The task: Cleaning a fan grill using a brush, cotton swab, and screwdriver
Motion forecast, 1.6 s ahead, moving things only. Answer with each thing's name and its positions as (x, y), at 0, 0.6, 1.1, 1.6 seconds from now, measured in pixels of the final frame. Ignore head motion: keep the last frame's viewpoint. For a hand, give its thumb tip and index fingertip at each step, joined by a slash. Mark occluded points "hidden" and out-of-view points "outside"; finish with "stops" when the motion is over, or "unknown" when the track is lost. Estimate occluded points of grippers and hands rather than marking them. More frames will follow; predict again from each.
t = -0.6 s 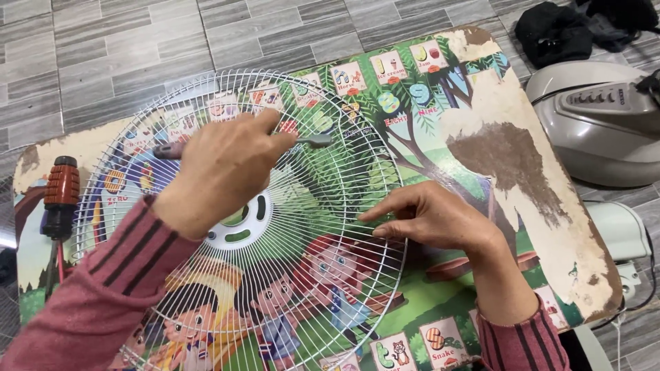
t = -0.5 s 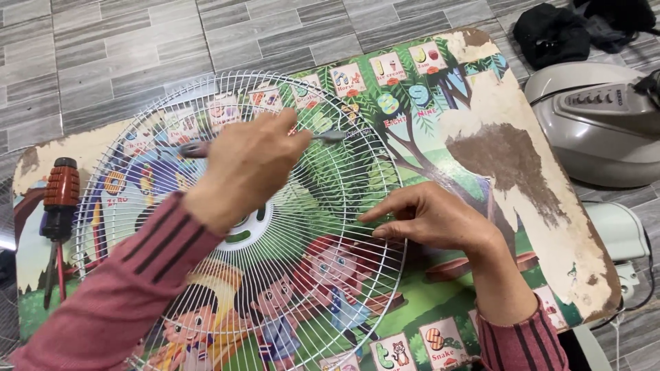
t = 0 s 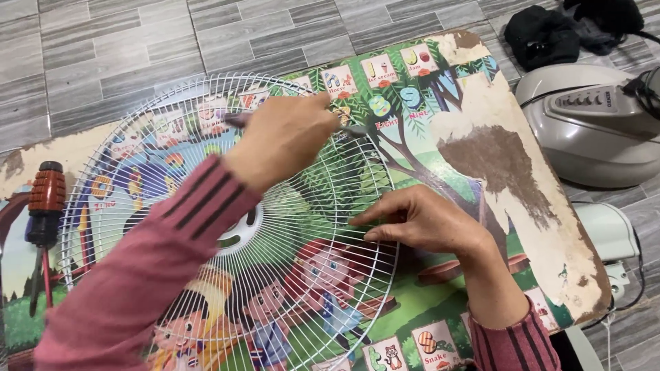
gray toothbrush-style cleaning brush: (295, 125) (290, 101) (218, 141) (218, 155)
left hand: (307, 122)/(318, 131) (310, 94)/(311, 102) (240, 134)/(254, 130) (231, 154)/(252, 142)

